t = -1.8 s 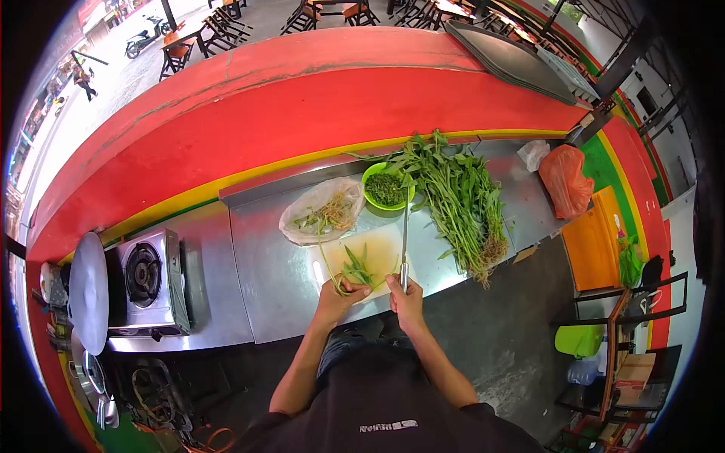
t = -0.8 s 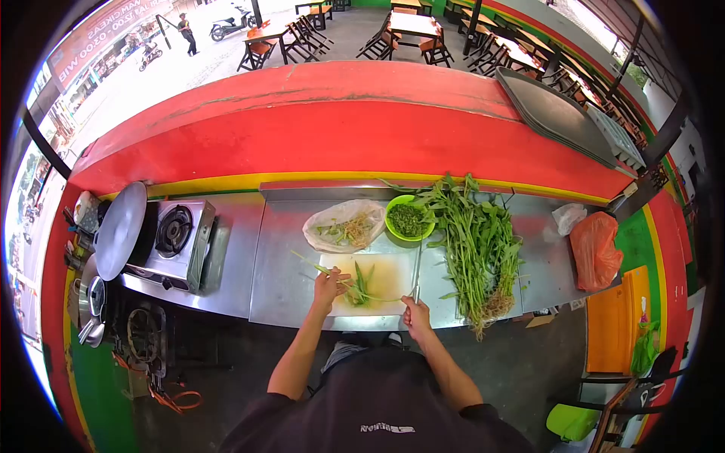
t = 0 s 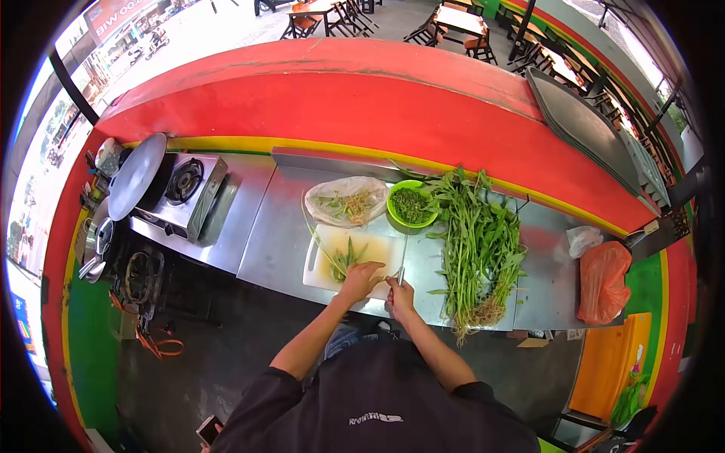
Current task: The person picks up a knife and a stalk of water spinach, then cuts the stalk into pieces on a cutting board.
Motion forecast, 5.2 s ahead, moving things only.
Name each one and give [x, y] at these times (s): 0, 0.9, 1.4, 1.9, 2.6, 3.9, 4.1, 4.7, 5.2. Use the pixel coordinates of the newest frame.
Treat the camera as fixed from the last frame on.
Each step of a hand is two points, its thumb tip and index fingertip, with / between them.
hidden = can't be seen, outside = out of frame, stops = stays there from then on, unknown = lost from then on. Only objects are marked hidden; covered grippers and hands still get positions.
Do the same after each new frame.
kitchen knife: [402, 268] [408, 275] [404, 290] [402, 290] [400, 291] [398, 289] [397, 284] [397, 289] [395, 290]
right hand: [386, 274]/[390, 280] [408, 300]/[411, 291] [414, 314]/[415, 300] [412, 314]/[411, 299] [410, 315]/[408, 300] [407, 310]/[406, 293] stops

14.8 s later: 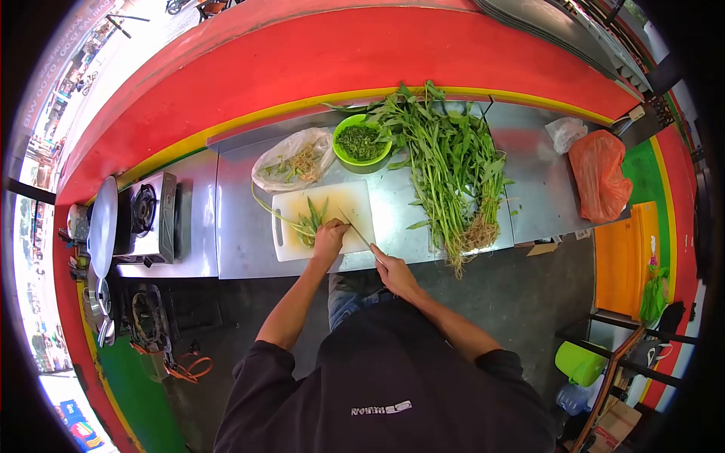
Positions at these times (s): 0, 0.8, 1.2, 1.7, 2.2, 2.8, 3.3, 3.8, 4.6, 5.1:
right hand: [377, 261]/[373, 241] [375, 255]/[373, 239] [366, 268]/[366, 253] [365, 268]/[365, 253] [362, 272]/[364, 258] [364, 264]/[365, 249] [366, 267]/[368, 253] [365, 265]/[367, 252] stops

